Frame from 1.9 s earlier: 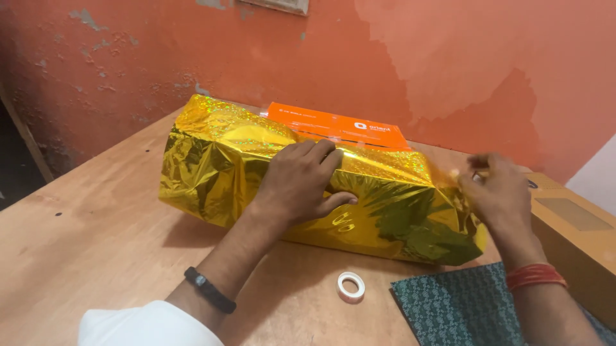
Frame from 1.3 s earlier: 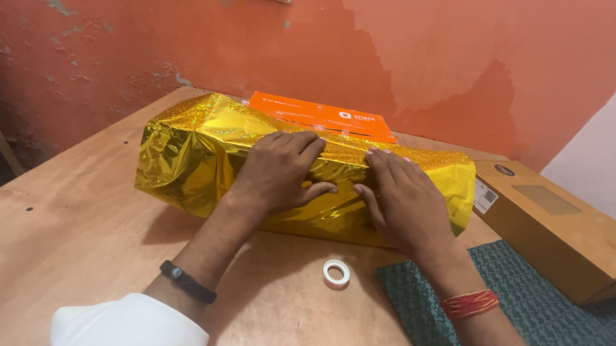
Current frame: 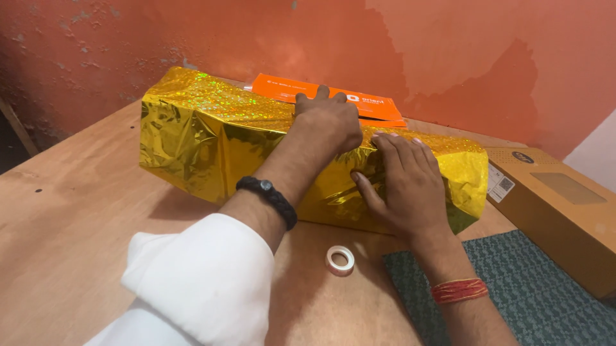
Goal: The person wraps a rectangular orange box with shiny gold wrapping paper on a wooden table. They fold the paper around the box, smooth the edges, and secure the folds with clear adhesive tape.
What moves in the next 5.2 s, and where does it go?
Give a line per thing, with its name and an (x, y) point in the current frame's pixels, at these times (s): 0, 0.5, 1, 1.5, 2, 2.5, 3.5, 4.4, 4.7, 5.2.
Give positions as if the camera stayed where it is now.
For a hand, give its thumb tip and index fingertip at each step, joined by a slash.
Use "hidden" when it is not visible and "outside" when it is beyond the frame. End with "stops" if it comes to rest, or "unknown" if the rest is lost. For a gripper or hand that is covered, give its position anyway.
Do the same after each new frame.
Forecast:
orange box: (332, 96) (332, 96) (332, 96) (332, 96) (332, 96) (332, 96) (332, 96) (332, 100) (353, 111) (367, 117)
shiny gold wrapping paper: (322, 183) (326, 182) (317, 171) (309, 167) (308, 168) (312, 165) (311, 166) (310, 169) (329, 177) (345, 186)
left hand: (350, 129)/(344, 119) (352, 126)/(346, 112) (338, 124)/(330, 126) (256, 82)/(273, 74) (247, 114)/(245, 120) (248, 108)/(252, 109) (250, 107)/(249, 107) (262, 104)/(253, 113) (285, 115)/(272, 121) (300, 123)/(290, 129)
right hand: (358, 176)/(378, 136) (358, 177)/(379, 136) (357, 175)/(379, 136) (356, 175)/(378, 136) (356, 176)/(377, 137) (355, 175)/(378, 135) (356, 175)/(378, 136) (357, 175)/(376, 139) (394, 169)/(406, 158) (426, 156)/(432, 162)

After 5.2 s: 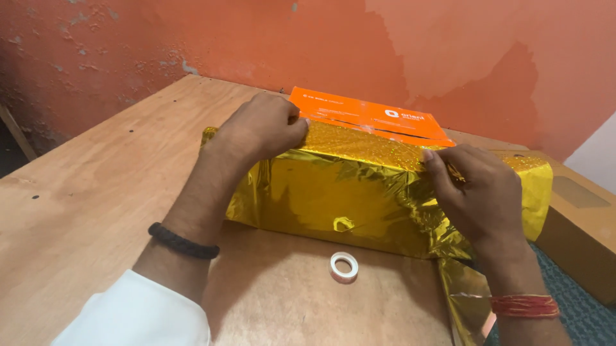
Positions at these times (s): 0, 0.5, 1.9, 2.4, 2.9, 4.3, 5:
shiny gold wrapping paper: (346, 186) (344, 185) (352, 214) (357, 215) (356, 209) (368, 222) (392, 198)
left hand: (299, 123)/(289, 130) (297, 125)/(288, 132) (409, 184)/(373, 134) (395, 169)/(372, 138) (397, 164)/(371, 133) (399, 198)/(395, 157) (393, 190)/(392, 147)
right hand: (428, 154)/(434, 161) (438, 159)/(438, 153) (444, 161)/(439, 151) (401, 174)/(400, 149) (419, 169)/(424, 151) (422, 168)/(427, 149) (426, 253)/(416, 253)

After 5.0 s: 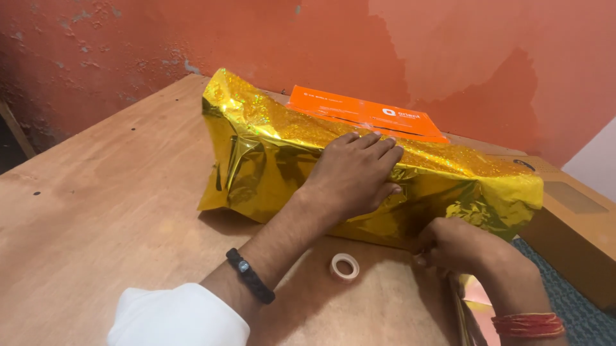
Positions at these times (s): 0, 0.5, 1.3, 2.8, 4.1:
shiny gold wrapping paper: (395, 200) (389, 205) (388, 209) (388, 207) (383, 209)
right hand: (427, 256)/(417, 255) (418, 262)/(407, 258) (411, 257)/(411, 249) (424, 266)/(407, 257) (412, 282)/(408, 258)

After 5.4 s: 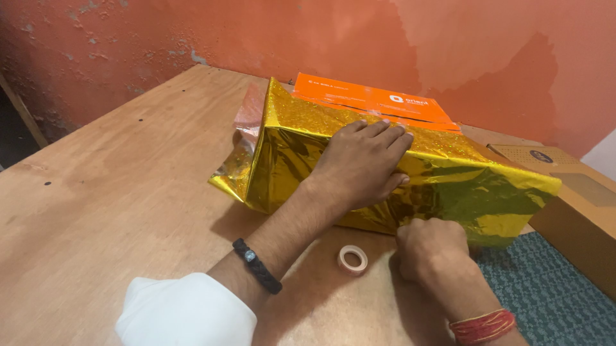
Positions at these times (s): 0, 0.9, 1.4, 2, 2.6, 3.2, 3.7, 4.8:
shiny gold wrapping paper: (390, 200) (389, 203) (375, 172) (373, 171) (376, 176) (374, 180) (370, 185) (361, 169)
piece of clear tape: hidden (426, 211) (443, 121) (398, 116) (400, 119) (396, 124) (400, 127) hidden
left hand: (403, 182)/(406, 135) (410, 182)/(409, 130) (391, 120)/(389, 117) (376, 128)/(385, 114) (382, 131)/(385, 127) (379, 130)/(379, 128) (381, 131)/(379, 125) (338, 86)/(343, 71)
right hand: (411, 256)/(412, 250) (427, 222)/(424, 215) (456, 118)/(455, 109) (404, 125)/(413, 116) (405, 130)/(406, 120) (422, 148)/(401, 128) (415, 148)/(403, 133) (490, 147)/(493, 131)

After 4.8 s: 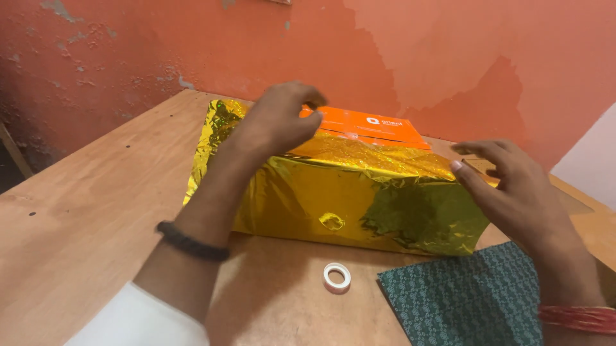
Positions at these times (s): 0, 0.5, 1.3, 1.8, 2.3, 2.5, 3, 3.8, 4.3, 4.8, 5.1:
orange box: (358, 128) (351, 129) (334, 129) (354, 140) stops
shiny gold wrapping paper: (342, 190) (337, 193) (321, 195) (318, 200) (320, 203) stops
piece of clear tape: hidden hidden hidden hidden hidden hidden hidden hidden hidden (468, 226) (508, 200)
left hand: (316, 113)/(320, 100) (290, 142)/(270, 128) (261, 141)/(244, 132) (329, 125)/(321, 112) (350, 168)/(328, 149) (351, 168)/(327, 150) (353, 167)/(327, 153) (353, 165)/(327, 150) (353, 163)/(328, 150) (352, 164)/(328, 150) (360, 166)/(341, 154)
right hand: (458, 165)/(460, 150) (459, 195)/(442, 194) (458, 191)/(439, 201) (450, 267)/(436, 265) (417, 270)/(423, 266) (420, 264)/(423, 258) (407, 282)/(405, 265) (447, 284)/(431, 266) (435, 265)/(417, 243) (480, 248)/(479, 223) (514, 204)/(519, 195)

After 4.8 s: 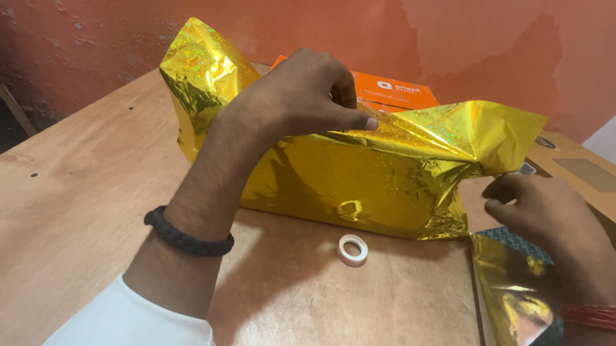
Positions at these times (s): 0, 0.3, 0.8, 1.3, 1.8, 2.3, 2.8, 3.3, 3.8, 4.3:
shiny gold wrapping paper: (332, 168) (333, 170) (319, 164) (318, 164) (344, 167) (347, 162) (349, 170) stops
piece of clear tape: (486, 199) (533, 172) (520, 173) (539, 121) (442, 96) (433, 108) (421, 117) (417, 125) (416, 123) (422, 126)
left hand: (368, 126)/(341, 111) (376, 128)/(355, 115) (427, 143)/(411, 147) (437, 145)/(427, 137) (404, 127)/(432, 96) (396, 117)/(412, 77) (395, 126)/(431, 74) (401, 120)/(415, 84) (403, 125)/(407, 104) (401, 123)/(416, 123)
right hand: (497, 222)/(498, 196) (538, 176)/(545, 167) (536, 174)/(544, 167) (555, 126)/(589, 109) (455, 86)/(473, 61) (441, 107)/(455, 80) (426, 127)/(434, 92) (425, 135)/(435, 107) (454, 154)/(413, 108) (456, 161)/(435, 120)

